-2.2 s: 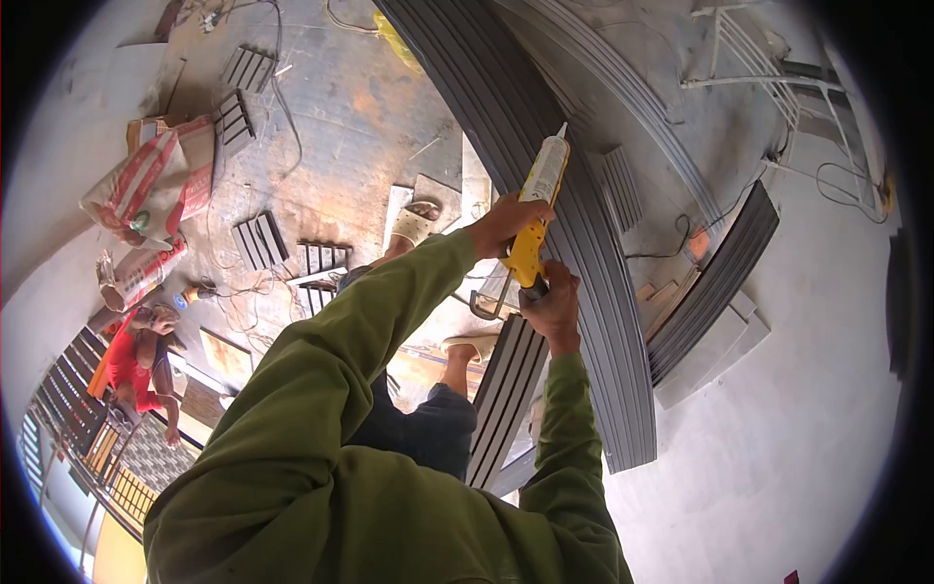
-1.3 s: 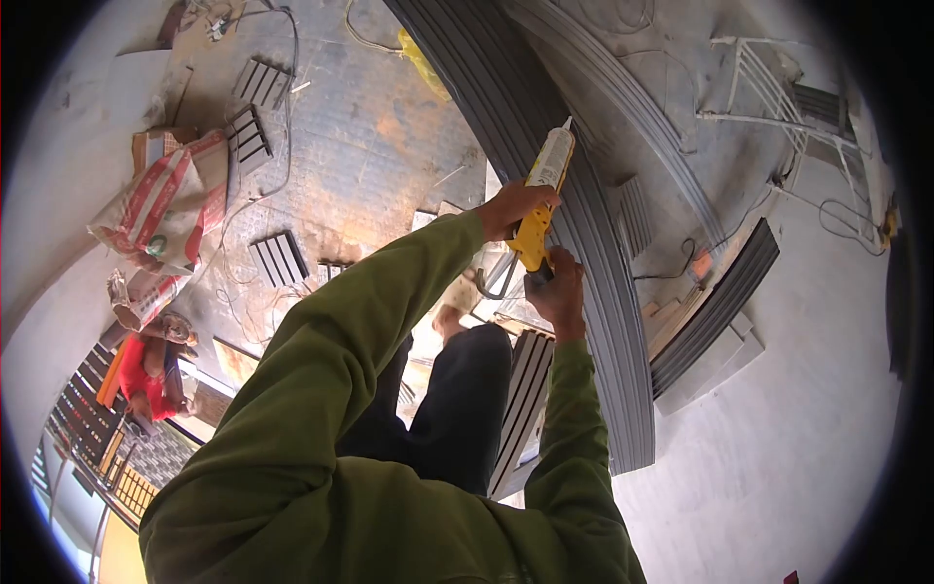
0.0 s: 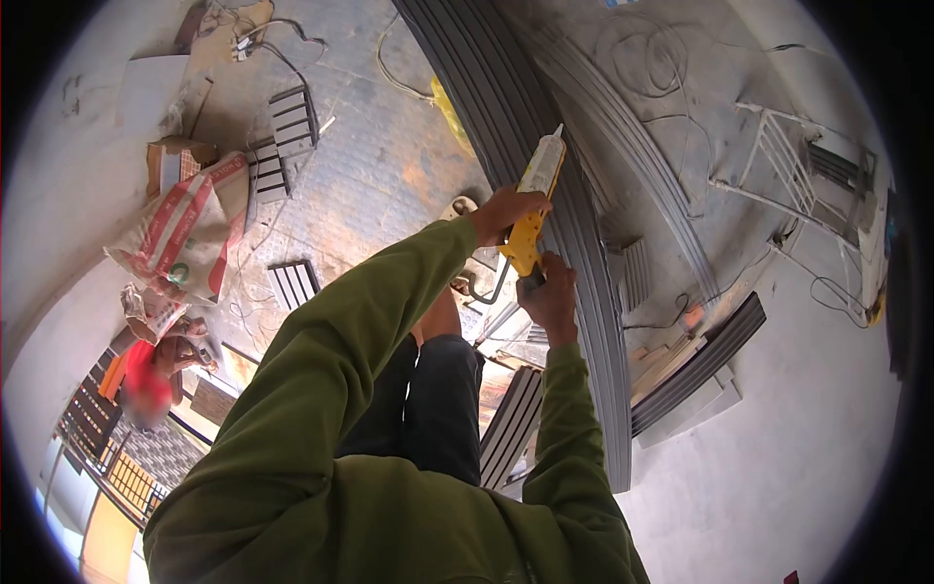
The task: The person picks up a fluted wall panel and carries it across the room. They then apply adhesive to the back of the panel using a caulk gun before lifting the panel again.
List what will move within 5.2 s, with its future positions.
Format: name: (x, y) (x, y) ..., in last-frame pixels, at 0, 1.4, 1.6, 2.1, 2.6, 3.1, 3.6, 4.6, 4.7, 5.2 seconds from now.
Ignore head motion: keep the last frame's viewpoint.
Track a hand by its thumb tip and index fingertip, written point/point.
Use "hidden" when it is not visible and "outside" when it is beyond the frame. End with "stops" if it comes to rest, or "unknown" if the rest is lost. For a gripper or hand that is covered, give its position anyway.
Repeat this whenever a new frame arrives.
yellow caulk gun with white cartridge: (533, 209) (490, 82) (479, 60) (451, 19) outside outside outside outside outside outside
left hand: (549, 202)/(544, 206) (501, 66)/(500, 79) (489, 41)/(489, 55) outside/(462, 13) outside outside outside outside outside outside
right hand: (525, 275)/(538, 259) (495, 157)/(507, 134) (484, 132)/(497, 109) (458, 81)/(469, 61) (433, 31)/(443, 17) (415, 0)/outside outside outside outside outside

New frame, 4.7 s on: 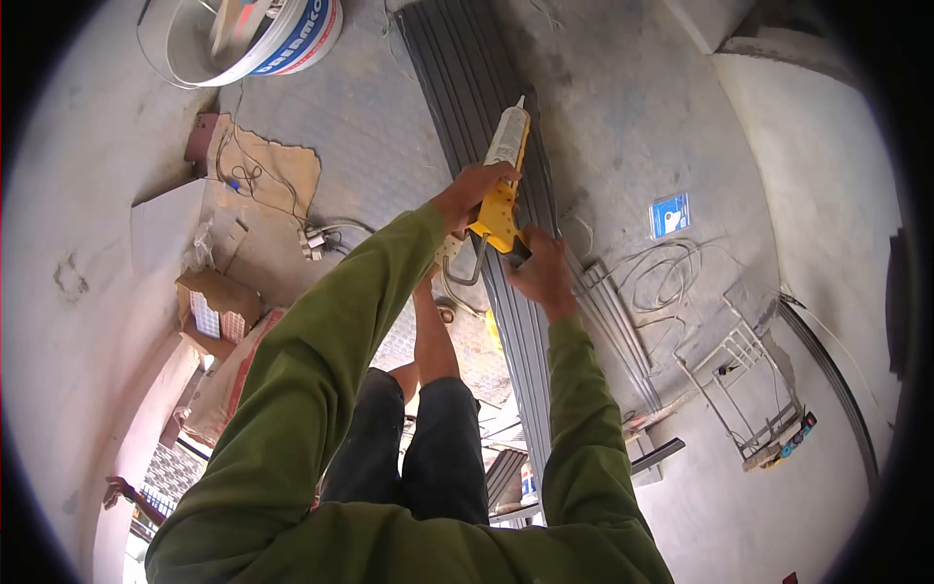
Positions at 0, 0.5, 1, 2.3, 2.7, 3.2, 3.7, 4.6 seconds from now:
yellow caulk gun with white cartridge: (502, 178) (498, 104) (452, 7) outside outside outside outside (391, 17)
left hand: (518, 169)/(517, 178) (511, 131)/(509, 139) (492, 86)/(496, 98) (462, 3)/(467, 19) (463, 3)/(466, 19) (466, 5)/(469, 20) (461, 8)/(463, 21) (475, 141)/(451, 146)
right hand: (507, 255)/(521, 234) (505, 215)/(519, 196) (492, 177)/(505, 155) (466, 78)/(477, 64) (465, 75)/(473, 55) (466, 78)/(475, 56) (461, 82)/(471, 61) (423, 216)/(437, 176)

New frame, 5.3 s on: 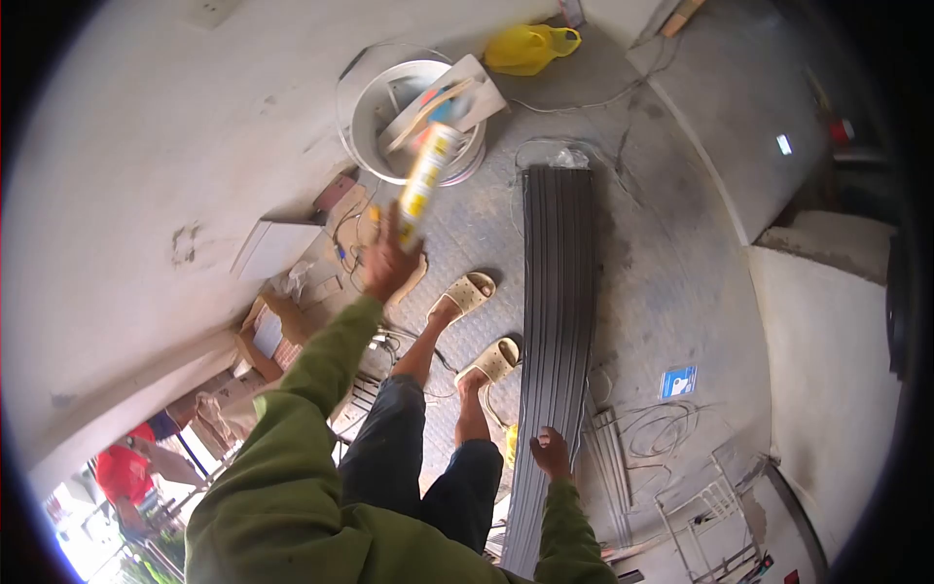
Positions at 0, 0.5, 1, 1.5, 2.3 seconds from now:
yellow caulk gun with white cartridge: (417, 193) (420, 109) (412, 132) (465, 414) hidden
left hand: (423, 237)/(392, 196) (410, 137)/(383, 109) (403, 161)/(377, 125) (500, 464)/(496, 444) (509, 577)/(503, 564)
right hand: (532, 436)/(543, 426) (491, 400)/(504, 391) (463, 404)/(467, 403) (435, 474)/(441, 477) (397, 567)/(393, 559)

